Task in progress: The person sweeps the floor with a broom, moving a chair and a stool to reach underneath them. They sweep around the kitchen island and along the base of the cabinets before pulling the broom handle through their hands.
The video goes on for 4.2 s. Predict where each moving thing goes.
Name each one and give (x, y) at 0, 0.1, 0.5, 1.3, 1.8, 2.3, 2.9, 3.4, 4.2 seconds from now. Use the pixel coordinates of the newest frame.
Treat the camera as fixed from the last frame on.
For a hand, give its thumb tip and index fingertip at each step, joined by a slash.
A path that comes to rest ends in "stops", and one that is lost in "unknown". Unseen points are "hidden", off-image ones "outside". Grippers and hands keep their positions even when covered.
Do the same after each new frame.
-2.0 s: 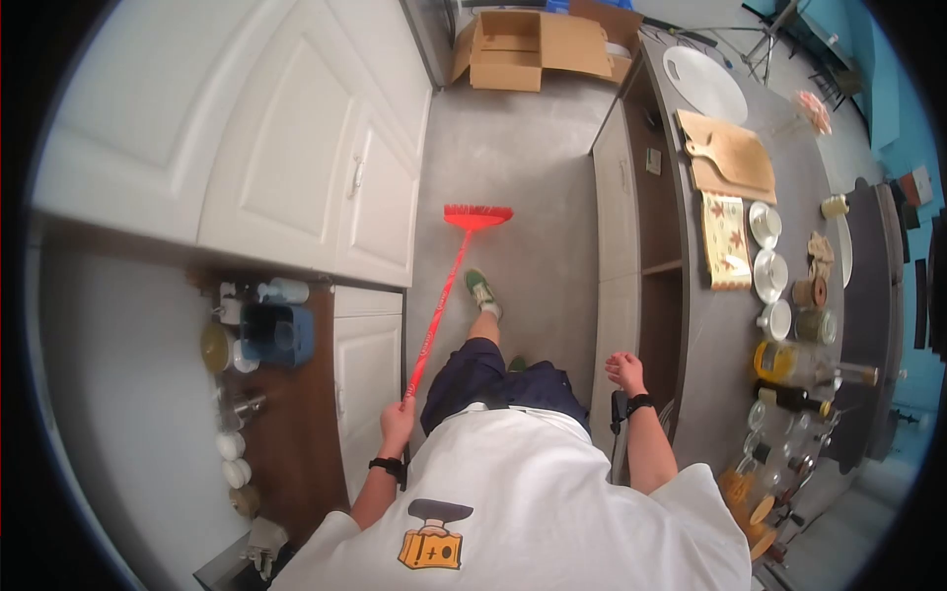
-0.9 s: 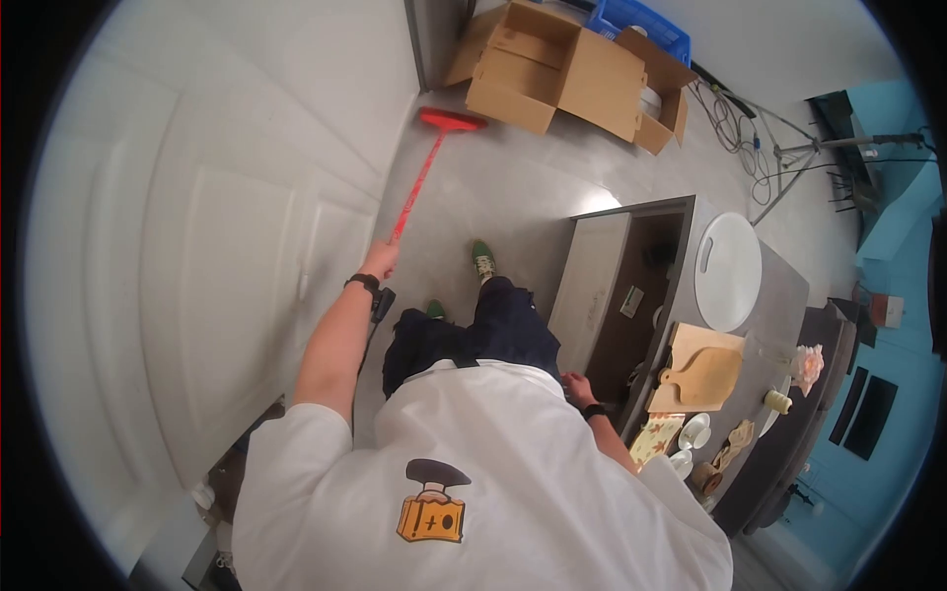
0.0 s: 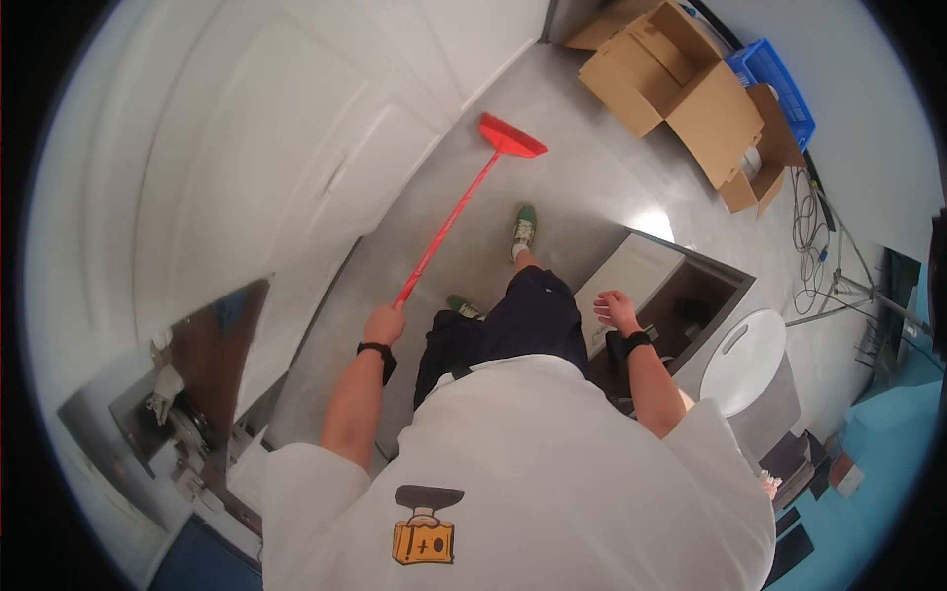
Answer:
red broom: (475, 185) (450, 218) (390, 319) (462, 277) (634, 219) (549, 265) (372, 374) (375, 335) (374, 260)
left hand: (401, 302)/(394, 317) (385, 338)/(380, 353) (366, 442)/(368, 452) (369, 411)/(361, 418) (540, 264)/(530, 269) (435, 337)/(438, 325) (356, 490)/(353, 482) (358, 459)/(357, 449) (370, 358)/(372, 354)
right hand: (604, 296)/(598, 296) (595, 304)/(589, 305) (561, 349)/(556, 351) (579, 349)/(574, 347) (614, 384)/(610, 378) (596, 362)/(591, 359) (521, 320)/(516, 317) (484, 323)/(482, 321) (480, 238)/(480, 238)

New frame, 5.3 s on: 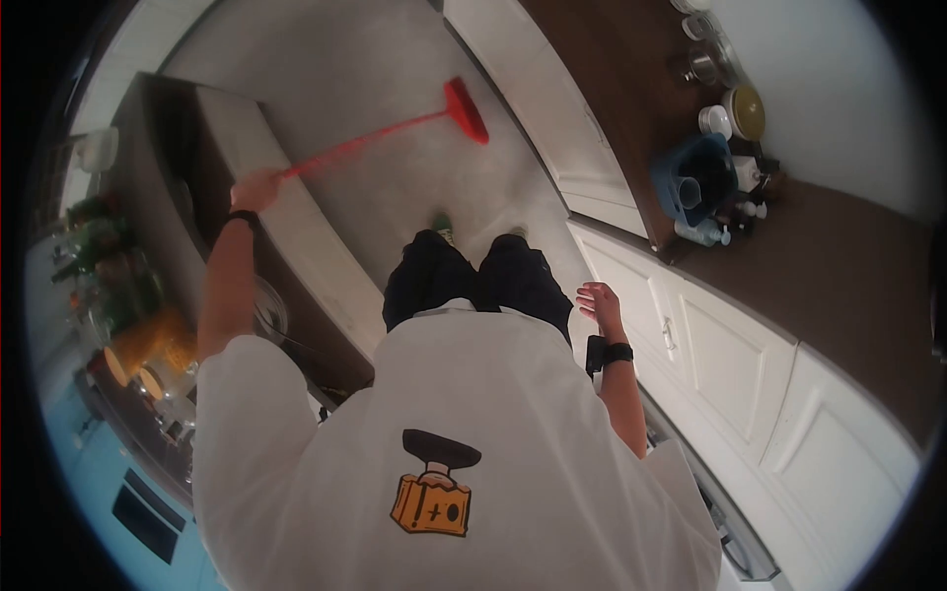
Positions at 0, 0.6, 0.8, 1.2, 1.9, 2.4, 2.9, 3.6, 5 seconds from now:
red broom: (407, 126) (397, 153) (420, 232) (483, 390) (541, 441) (477, 413) (453, 375) (410, 307) (501, 349)
left hand: (279, 177)/(280, 175) (382, 327)/(378, 327) (455, 406)/(450, 404) (567, 483)/(566, 485) (614, 468)/(624, 468) (553, 457)/(557, 463) (541, 422)/(542, 430) (495, 374)/(488, 384) (569, 450)/(553, 441)
right hand: (591, 287)/(584, 285) (570, 218)/(566, 221) (564, 219)/(562, 222) (575, 241)/(574, 244) (578, 279)/(576, 281) (566, 270)/(567, 271) (572, 246)/(573, 247) (560, 219)/(559, 224) (585, 200)/(578, 201)

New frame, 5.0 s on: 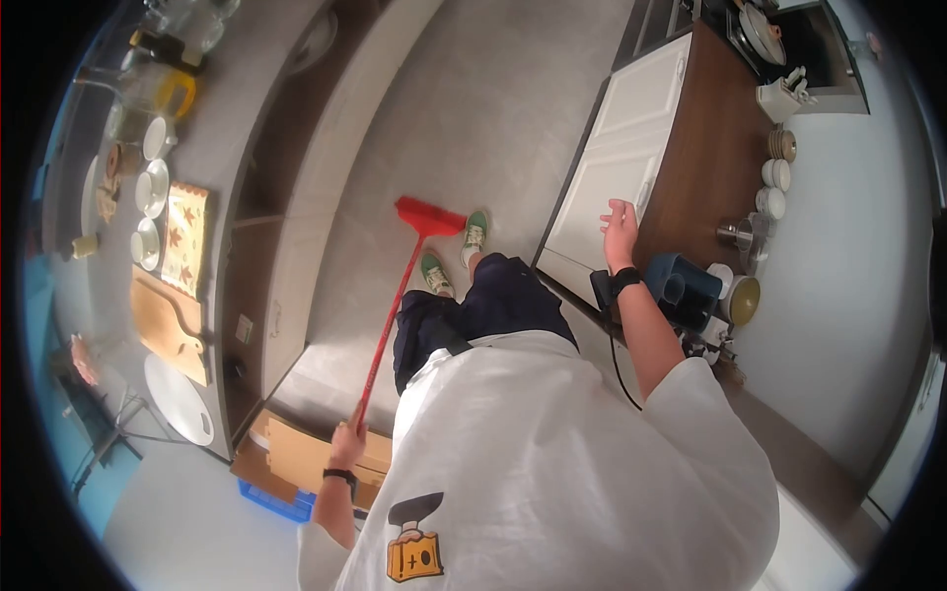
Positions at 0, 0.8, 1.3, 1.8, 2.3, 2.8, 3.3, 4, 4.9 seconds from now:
red broom: (408, 269) (503, 182) (579, 107) (607, 23) outside (531, 16) (519, 18) outside outside
left hand: (364, 425)/(359, 400) (397, 274)/(405, 248) (509, 165)/(512, 148) (558, 48)/(556, 41) (584, 3)/outside (448, 68)/(445, 59) (457, 67)/(455, 57) (463, 43)/(458, 35) (442, 37)/(435, 33)
right hand: (619, 202)/(610, 203) (675, 176)/(683, 170) (690, 113)/(698, 107) (692, 70)/(702, 71) stops

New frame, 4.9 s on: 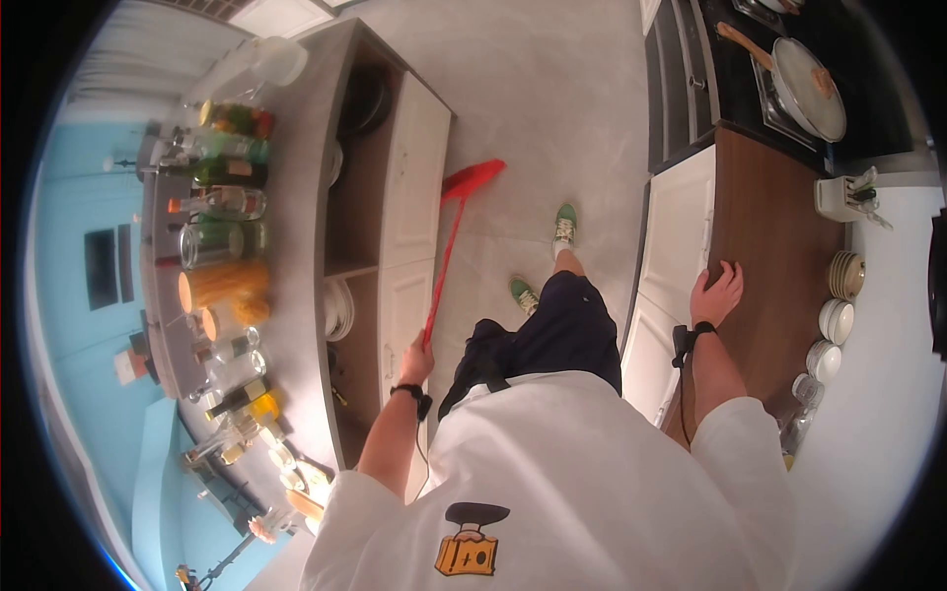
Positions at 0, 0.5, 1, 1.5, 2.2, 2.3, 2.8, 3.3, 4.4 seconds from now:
red broom: (453, 230) (468, 163) (460, 171) (504, 131) (508, 241) (508, 229) (528, 54) (500, 114) (507, 41)
left hand: (428, 342)/(423, 329) (427, 256)/(424, 241) (415, 282)/(411, 269) (435, 225)/(435, 209) (429, 375)/(429, 355) (438, 360)/(437, 341) (492, 129)/(490, 124) (440, 222)/(438, 209) (386, 101)/(394, 92)
right hand: (710, 272)/(726, 263) (712, 272)/(727, 262) (712, 271)/(727, 261) (712, 271)/(727, 260) (712, 271)/(728, 260) (712, 270)/(727, 260) (712, 269)/(730, 258) (724, 248)/(734, 243) (679, 60)/(715, 41)

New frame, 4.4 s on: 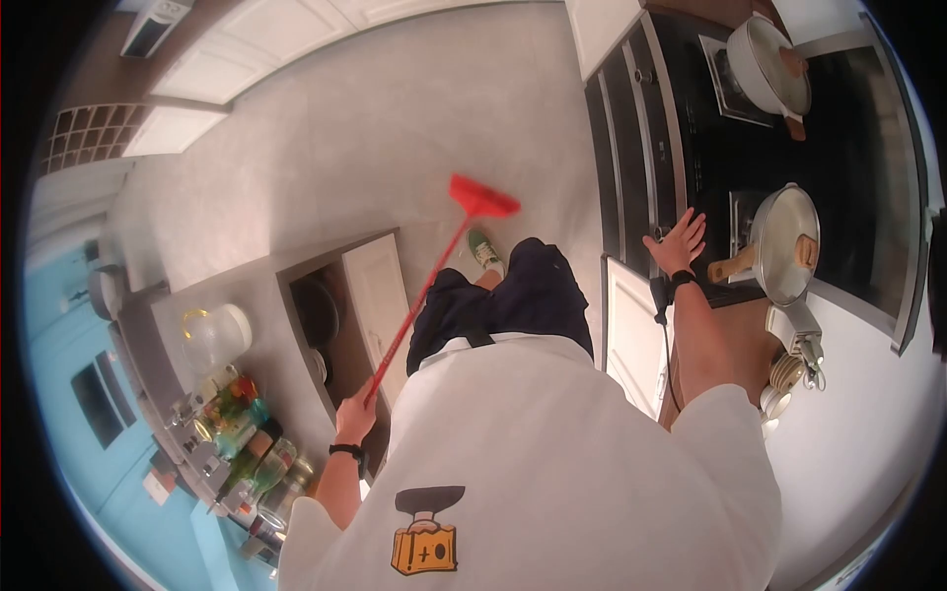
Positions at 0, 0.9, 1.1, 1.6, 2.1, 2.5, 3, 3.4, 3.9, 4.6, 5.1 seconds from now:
red broom: (451, 245) (487, 138) (510, 162) (562, 181) (560, 117) (548, 70) (457, 54) (356, 65) (454, 45) (513, 26) (372, 41)
left hand: (373, 395)/(371, 375) (356, 247)/(362, 225) (355, 235)/(367, 213) (442, 145)/(463, 144) (429, 68)/(446, 66) (414, 31)/(426, 29) (307, 75)/(315, 65) (236, 126)/(240, 114) (313, 110)/(317, 101) (394, 64)/(390, 68) (288, 136)/(287, 142)
right hand: (648, 239)/(694, 208) (644, 240)/(695, 209) (645, 239)/(696, 208) (647, 235)/(697, 209) (649, 235)/(699, 208) (647, 226)/(700, 207) (645, 151)/(688, 130) (649, 72)/(680, 49) (625, 63)/(669, 44) (622, 67)/(668, 46) (623, 73)/(668, 47)

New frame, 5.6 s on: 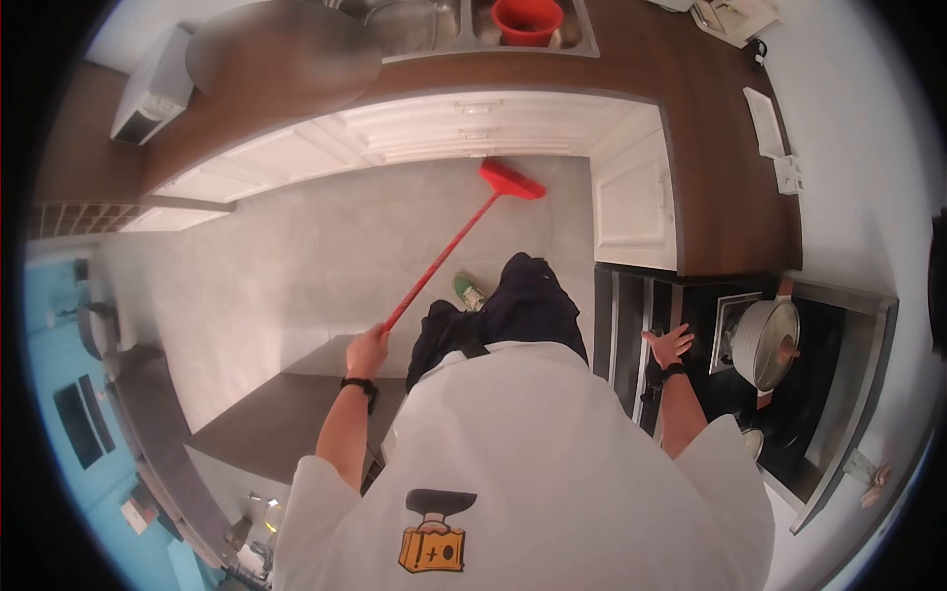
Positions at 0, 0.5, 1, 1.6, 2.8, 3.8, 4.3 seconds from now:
red broom: (469, 225) (543, 191) (485, 200) (365, 251) (343, 268) (325, 350) (329, 339)
left hand: (386, 333)/(382, 329) (458, 237)/(452, 236) (399, 281)/(394, 282) (322, 376)/(319, 376) (276, 372)/(275, 370) (245, 388)/(243, 389) (254, 344)/(256, 347)
right hand: (641, 333)/(688, 325) (637, 334)/(687, 325) (637, 336)/(686, 325) (640, 333)/(689, 323) (649, 329)/(689, 320) (594, 283)/(597, 274) (601, 302)/(600, 300)

